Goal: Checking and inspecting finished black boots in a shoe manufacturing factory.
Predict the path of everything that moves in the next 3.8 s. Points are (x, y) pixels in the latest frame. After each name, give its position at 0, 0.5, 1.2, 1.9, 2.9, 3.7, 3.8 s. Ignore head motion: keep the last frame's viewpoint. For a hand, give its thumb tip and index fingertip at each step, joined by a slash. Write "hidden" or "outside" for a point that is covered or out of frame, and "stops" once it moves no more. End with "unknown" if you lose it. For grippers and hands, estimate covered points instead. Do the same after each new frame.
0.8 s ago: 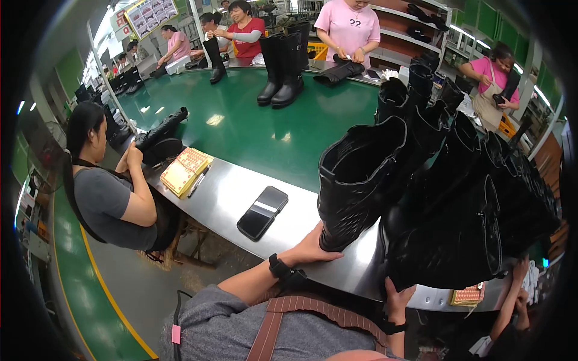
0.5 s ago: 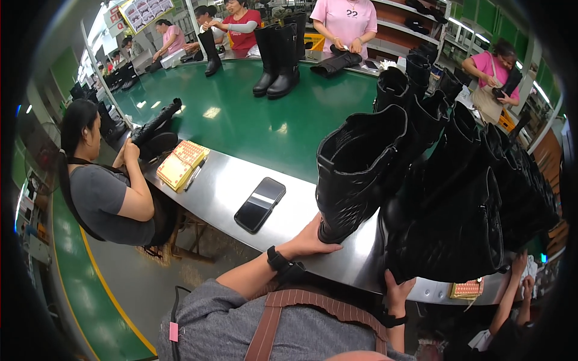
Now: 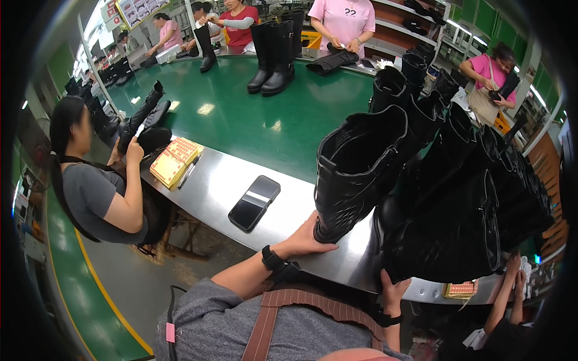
tall black buckled boot: (354, 176) (355, 176) (357, 177) (364, 177) (333, 189) (420, 171) (418, 183)
tall black buckled boot: (435, 233) (436, 233) (435, 233) (431, 225) (375, 222) (368, 205) (370, 207)
left hand: (335, 249)/(332, 211) (335, 250)/(333, 213) (334, 250)/(332, 214) (340, 251)/(331, 212) (348, 296)/(307, 217) (339, 187)/(346, 171) (339, 182)/(348, 170)
right hand: (380, 271)/(398, 258) (381, 271)/(396, 258) (382, 270)/(398, 257) (376, 268)/(392, 254) (327, 292)/(367, 259) (418, 274)/(445, 246) (424, 273)/(450, 241)

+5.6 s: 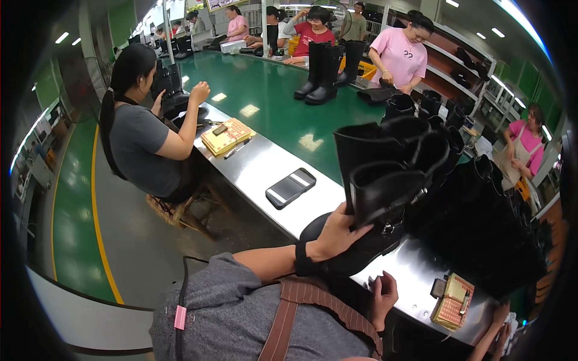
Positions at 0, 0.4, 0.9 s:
tall black buckled boot: (370, 158) (319, 45) (349, 67)
tall black buckled boot: (375, 212) (303, 104) (363, 85)
left hand: (373, 229)/(374, 217) (316, 126)/(311, 120) (367, 90)/(359, 86)
right hand: (378, 280)/(382, 274) (370, 272)/(371, 270) (360, 287)/(365, 285)

